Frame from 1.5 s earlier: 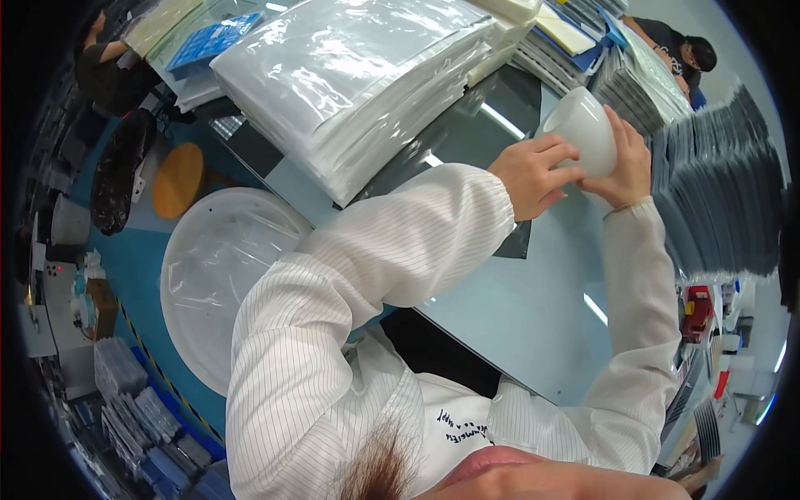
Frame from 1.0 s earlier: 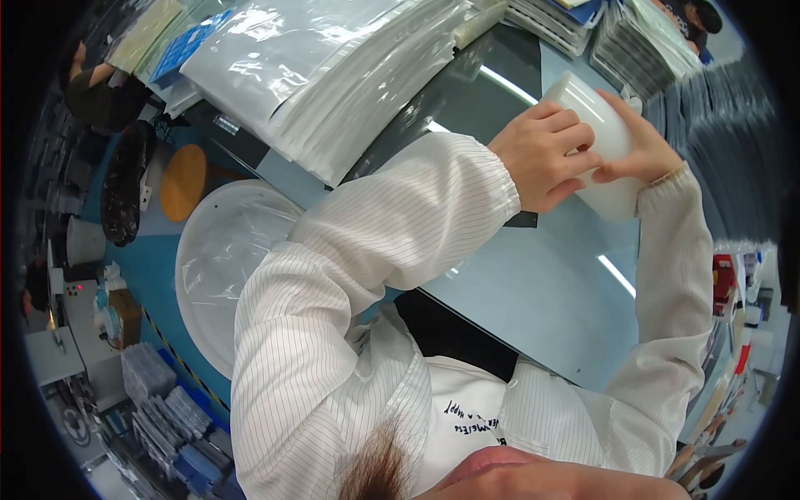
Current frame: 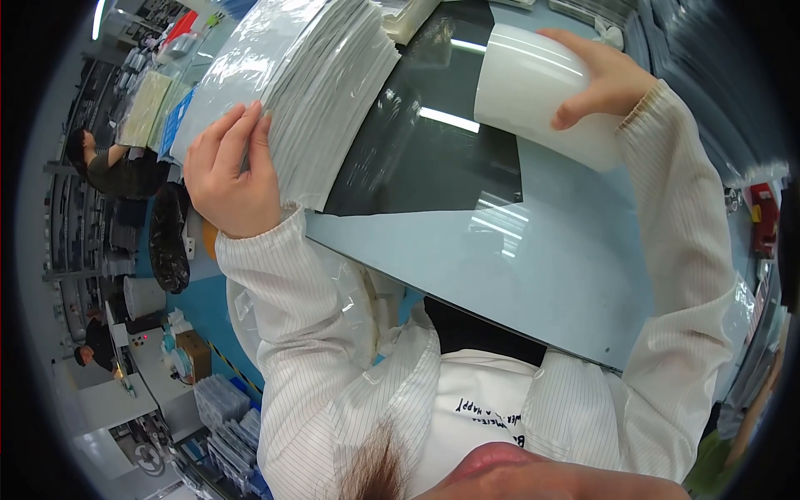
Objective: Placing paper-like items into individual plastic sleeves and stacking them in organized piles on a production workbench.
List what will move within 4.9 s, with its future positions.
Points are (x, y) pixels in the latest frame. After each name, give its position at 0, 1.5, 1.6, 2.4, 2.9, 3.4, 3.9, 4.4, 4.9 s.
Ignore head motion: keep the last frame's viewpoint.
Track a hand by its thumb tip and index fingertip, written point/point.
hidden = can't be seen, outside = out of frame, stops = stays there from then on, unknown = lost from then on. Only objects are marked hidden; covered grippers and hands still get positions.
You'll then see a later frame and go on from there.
white roll of plastic film: (550, 97) (546, 96) (542, 95) (552, 88) (549, 87) (550, 93) (548, 92) (532, 23) (536, 16)
left hand: (262, 119)/(256, 107) (250, 110)/(250, 96) (256, 121)/(257, 107) (534, 131)/(550, 100) (532, 141)/(538, 135) (526, 161)/(537, 151) (529, 161)/(536, 150) (458, 146)/(455, 139) (210, 172)/(204, 165)
right hand: (567, 130)/(538, 41) (565, 127)/(539, 41) (562, 127)/(535, 42) (546, 92)/(550, 40) (544, 100)/(552, 43) (542, 118)/(553, 46) (554, 143)/(537, 41) (544, 59)/outside (530, 24)/outside

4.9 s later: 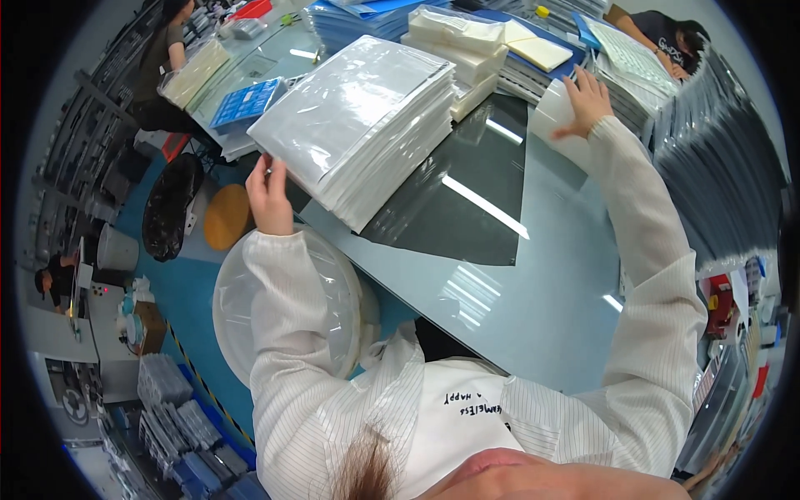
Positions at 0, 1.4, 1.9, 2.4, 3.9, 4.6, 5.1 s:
white roll of plastic film: (562, 125) (585, 183) stops
batch of glossy grid-patterned sheets: (350, 106) (460, 192) (550, 320) (551, 326) (559, 331) stops
clear plastic film sheet: hidden hidden hidden hidden (604, 362) (605, 366) (622, 377)
left hand: (275, 159)/(266, 150) (335, 198)/(335, 157) (481, 286)/(489, 247) (471, 292)/(497, 268) (512, 341)/(550, 305) (520, 358)/(546, 349) (516, 349)/(536, 341)
right hand: (556, 131)/(562, 74) (576, 197)/(573, 187) (603, 372)/(606, 357) (587, 390)/(606, 372) (616, 399)/(621, 388) (622, 424)/(634, 429) (556, 377)/(571, 368)

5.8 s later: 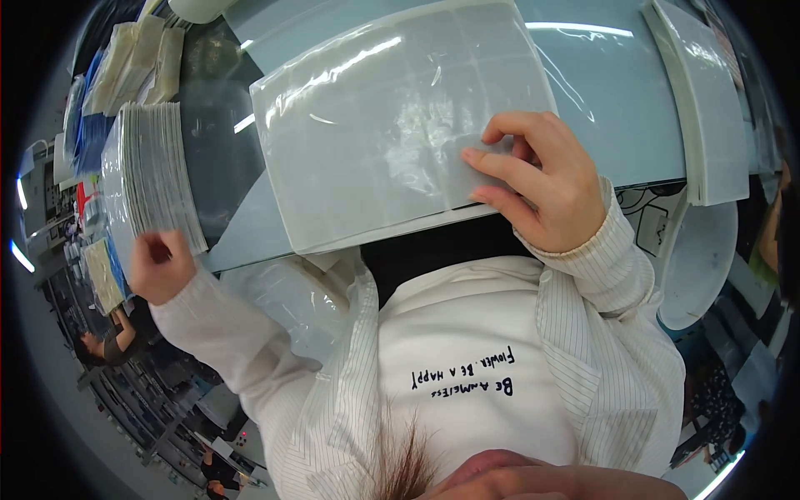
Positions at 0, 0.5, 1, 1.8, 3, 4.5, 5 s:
batch of glossy grid-patterned sheets: (402, 127) (412, 131) (417, 127) (425, 129) (424, 132) (412, 116) (412, 116)
clear plastic film sheet: hidden hidden (413, 126) (427, 121) (440, 113) (450, 298) (451, 251)
left hand: (182, 223)/(181, 230) (203, 259)/(203, 263) (358, 141)/(333, 84) (449, 98)/(433, 52) (432, 53)/(429, 48) (375, 284)/(401, 240) (406, 294)/(422, 269)
right hand: (487, 188)/(479, 158) (566, 180)/(565, 132) (541, 104)/(512, 23) (491, 105)/(455, 13) (493, 102)/(451, 12) (546, 370)/(558, 365) (510, 308)/(485, 251)

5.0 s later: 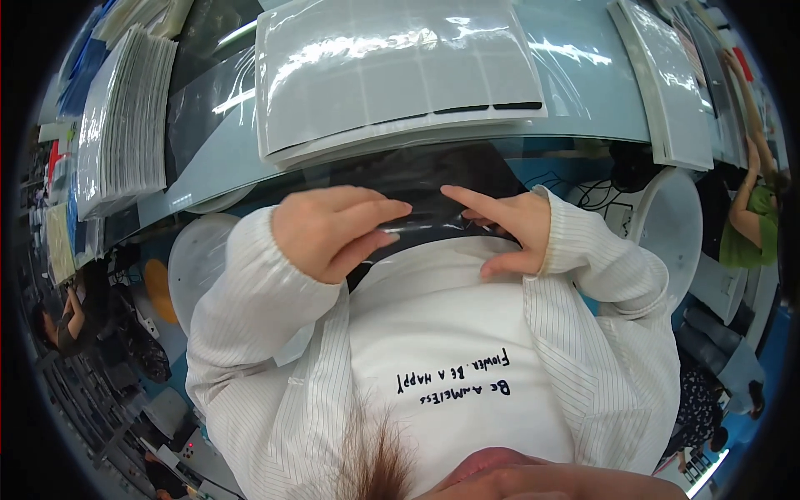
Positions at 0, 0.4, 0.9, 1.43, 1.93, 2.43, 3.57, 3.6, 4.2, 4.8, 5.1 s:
clear plastic film sheet: (398, 72) (398, 72) (393, 69) (397, 41) (387, 35) (389, 39) (406, 42) (406, 41) (401, 38) (396, 44) (399, 37)
left hand: (375, 234)/(395, 204) (319, 82)/(329, 53) (312, 68)/(328, 51) outside outside outside outside outside outside outside outside
right hand: (487, 268)/(458, 207) (530, 149)/(517, 104) (500, 142)/(494, 94) (498, 153)/(482, 104) (483, 158)/(490, 101) (369, 193)/(321, 132) (341, 173)/(308, 130) (341, 173)/(308, 130) (342, 190)/(306, 134) (314, 156)/(296, 102) (308, 153)/(289, 97)

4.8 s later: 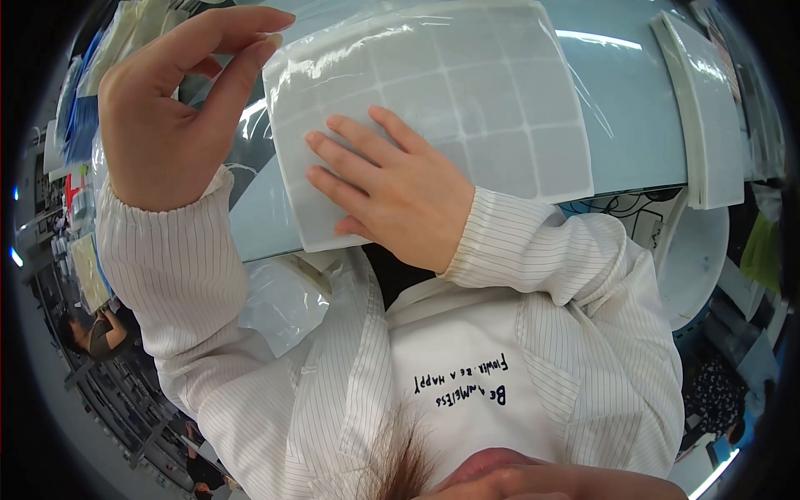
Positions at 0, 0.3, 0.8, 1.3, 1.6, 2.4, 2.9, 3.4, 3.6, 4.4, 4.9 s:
clear plastic film sheet: (425, 97) (427, 88) (423, 92) (433, 88) (435, 90) (392, 71) (378, 76) (401, 83) (410, 80) stops
left hand: (253, 48)/(274, 26) (267, 66)/(286, 45) (248, 57)/(267, 30) (249, 68)/(262, 40) (254, 77)/(273, 54) (250, 70)/(256, 42) (419, 180)/(437, 105) (416, 182)/(440, 108) (403, 180)/(434, 108) (445, 221)/(492, 187) (450, 218)/(492, 186)
right hand: (348, 224)/(320, 173) (341, 222)/(312, 166) (411, 239)/(399, 149) (409, 233)/(396, 142) (411, 248)/(409, 154) outside (449, 18)/outside (469, 93)/(451, 73) (445, 70)/(438, 54) (436, 49)/(454, 39) (433, 43)/(452, 36)

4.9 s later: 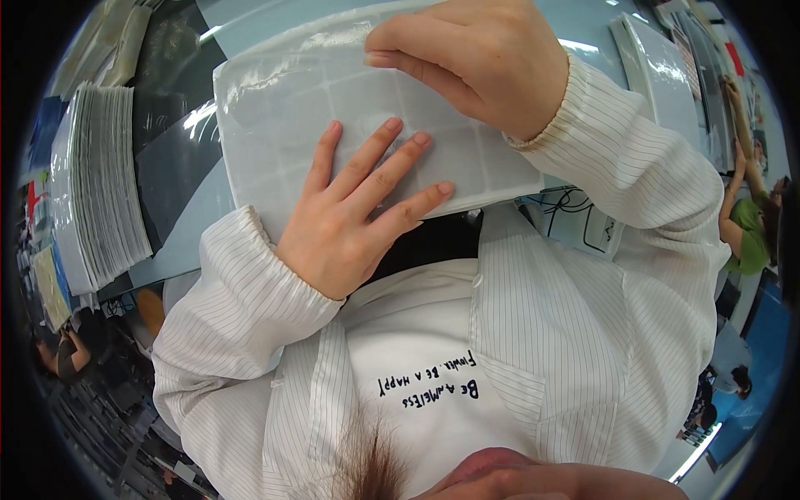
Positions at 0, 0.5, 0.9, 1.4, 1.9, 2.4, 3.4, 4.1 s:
clear plastic film sheet: (362, 87) (355, 90) (354, 97) (350, 104) (359, 113) (369, 125) (367, 124) (385, 127)
left hand: (401, 219)/(442, 187) (345, 189)/(370, 118) (353, 193)/(359, 123) (353, 195)/(335, 115) (282, 124)/(280, 86) (288, 126)/(288, 120) (257, 215)/(271, 164) (270, 228)/(264, 166)
right hand: (389, 49)/(408, 42) (396, 73)/(387, 52) (407, 105)/(393, 87) (390, 97)/(389, 82) (393, 91)/(390, 80) (418, 108)/(383, 80) (511, 156)/(472, 104) (497, 125)/(485, 31)

